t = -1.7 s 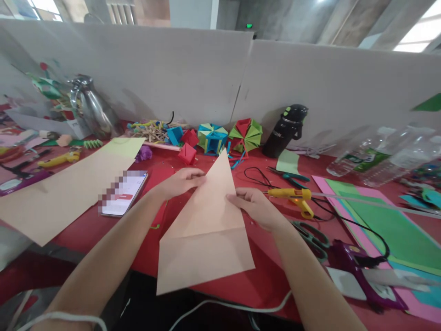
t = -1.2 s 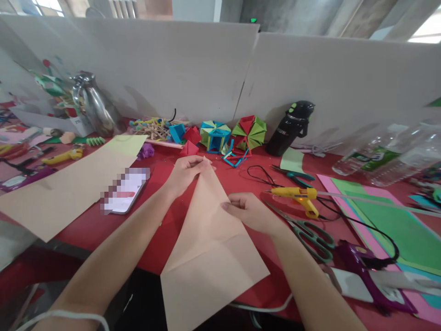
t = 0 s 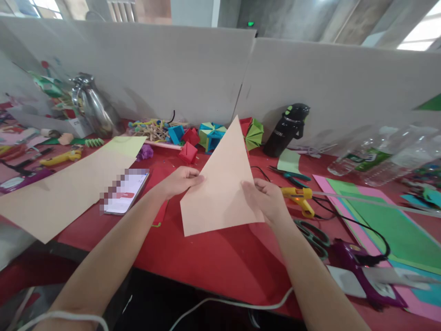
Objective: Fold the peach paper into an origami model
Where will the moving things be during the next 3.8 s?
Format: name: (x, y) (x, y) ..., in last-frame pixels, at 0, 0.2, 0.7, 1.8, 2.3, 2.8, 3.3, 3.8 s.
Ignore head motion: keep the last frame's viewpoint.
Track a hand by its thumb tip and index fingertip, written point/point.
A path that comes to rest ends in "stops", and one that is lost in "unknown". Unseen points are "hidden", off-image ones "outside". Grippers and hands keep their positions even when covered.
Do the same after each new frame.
peach paper with a pointed corner: (223, 188) (223, 186) (212, 222) (214, 174) (221, 177) (212, 208) (220, 230) (209, 239)
left hand: (207, 178)/(205, 184) (206, 175)/(201, 182) (211, 191)/(206, 199) (193, 165)/(189, 171) (202, 181)/(204, 164) (190, 198)/(191, 181) (184, 265)/(195, 234) (157, 271)/(185, 252)
right hand: (242, 182)/(242, 186) (245, 181)/(246, 183) (214, 187)/(216, 194) (241, 182)/(238, 181) (248, 184)/(249, 176) (254, 216)/(243, 218) (269, 269)/(258, 264) (257, 274)/(242, 255)

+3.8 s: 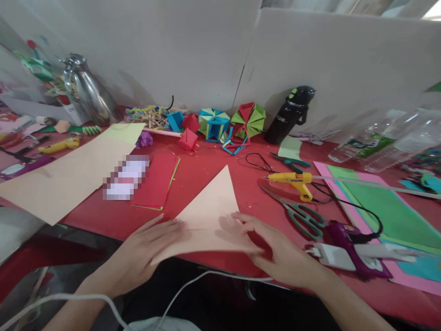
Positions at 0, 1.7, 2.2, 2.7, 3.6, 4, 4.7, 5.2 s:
peach paper with a pointed corner: (210, 221) hidden (166, 166) (175, 172) (188, 186) (189, 185) (194, 184) (201, 186)
right hand: (256, 251)/(242, 234) (231, 187)/(227, 183) (220, 190)/(221, 192) (223, 190)/(221, 191) (229, 188)/(229, 190) (219, 190)/(220, 193) (238, 189)/(238, 188) (253, 196)/(250, 197)

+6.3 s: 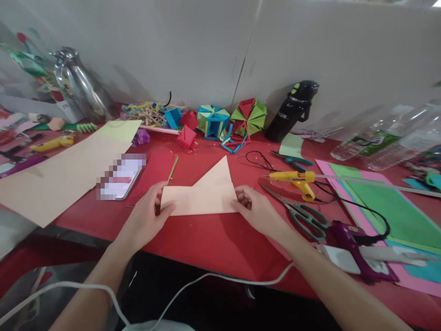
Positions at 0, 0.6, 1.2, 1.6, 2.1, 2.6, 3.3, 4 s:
peach paper with a pointed corner: (208, 196) (212, 202) (225, 206) (248, 194) (267, 199) (297, 206) (290, 196) (270, 196)
left hand: (173, 202)/(167, 184) (197, 228)/(201, 218) (206, 176)/(198, 164) (236, 164)/(234, 161) (254, 190)/(247, 177) (248, 181)/(247, 191) (242, 174)/(237, 189) (254, 214)/(249, 222)
right hand: (232, 201)/(234, 200) (237, 198)/(246, 207) (256, 195)/(257, 185) (285, 184)/(283, 169) (289, 181)/(279, 176) (346, 172)/(291, 175) (319, 198)/(305, 194) (273, 190)/(275, 181)

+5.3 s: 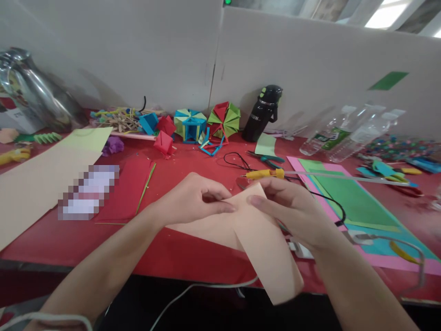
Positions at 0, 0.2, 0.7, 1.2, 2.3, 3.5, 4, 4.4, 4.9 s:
peach paper with a pointed corner: (243, 230) (243, 229) (246, 227) (246, 227) (249, 227) (251, 195) (254, 185) (254, 182) (254, 218)
left hand: (237, 211)/(234, 210) (236, 215)/(233, 213) (232, 215)/(216, 215) (233, 212)/(218, 214) (231, 209)/(217, 212) (234, 195)/(231, 196) (250, 205)/(248, 207) (258, 220)/(254, 219) (228, 195)/(229, 188)
right hand: (250, 198)/(250, 196) (249, 198)/(252, 202) (255, 194)/(252, 192) (255, 193)/(252, 192) (255, 190)/(252, 191) (277, 173)/(280, 173) (285, 167)/(285, 168) (291, 166)/(290, 166) (264, 186)/(263, 184)

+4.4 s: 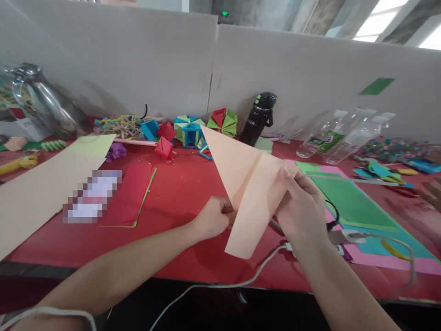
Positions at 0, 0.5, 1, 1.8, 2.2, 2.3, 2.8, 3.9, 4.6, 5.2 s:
peach paper with a pointed corner: (249, 184) (248, 217) (244, 216) (245, 219) (250, 224) (252, 224) (253, 224) (251, 229) (253, 241) (222, 237)
left hand: (254, 220)/(250, 220) (223, 196)/(224, 189) (225, 195)/(230, 198) (222, 201)/(227, 202) (221, 212)/(227, 199) (213, 210)/(225, 200) (209, 201)/(219, 207) (227, 220)/(209, 219) (225, 209)/(202, 215) (211, 200)/(196, 208)
right hand: (282, 169)/(281, 168) (256, 187)/(257, 186) (248, 193)/(249, 192) (257, 194)/(255, 196) (258, 187)/(256, 188) (258, 184)/(256, 185) (258, 181)/(256, 183) (251, 183)/(250, 187) (251, 187)/(253, 195) (230, 197)/(234, 208)

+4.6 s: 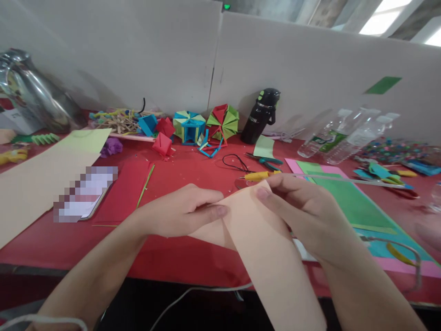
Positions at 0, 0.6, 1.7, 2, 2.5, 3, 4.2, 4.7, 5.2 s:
peach paper with a pointed corner: (258, 246) (223, 239) (193, 196) (195, 201) (199, 205) (202, 218) (212, 232) (209, 231) (202, 219)
left hand: (228, 210)/(203, 216) (212, 200)/(196, 208) (178, 162)/(184, 164) (173, 173)/(185, 172) (182, 179)/(185, 183) (186, 192)/(180, 198) (191, 213)/(184, 217) (201, 202)/(187, 203) (192, 188)/(182, 194)
right hand: (256, 188)/(258, 196) (232, 197)/(236, 208) (211, 166)/(207, 163) (214, 175)/(209, 170) (215, 174)/(211, 178) (210, 174)/(211, 176) (203, 185)/(203, 188) (200, 186)/(200, 189) (201, 189)/(220, 200)

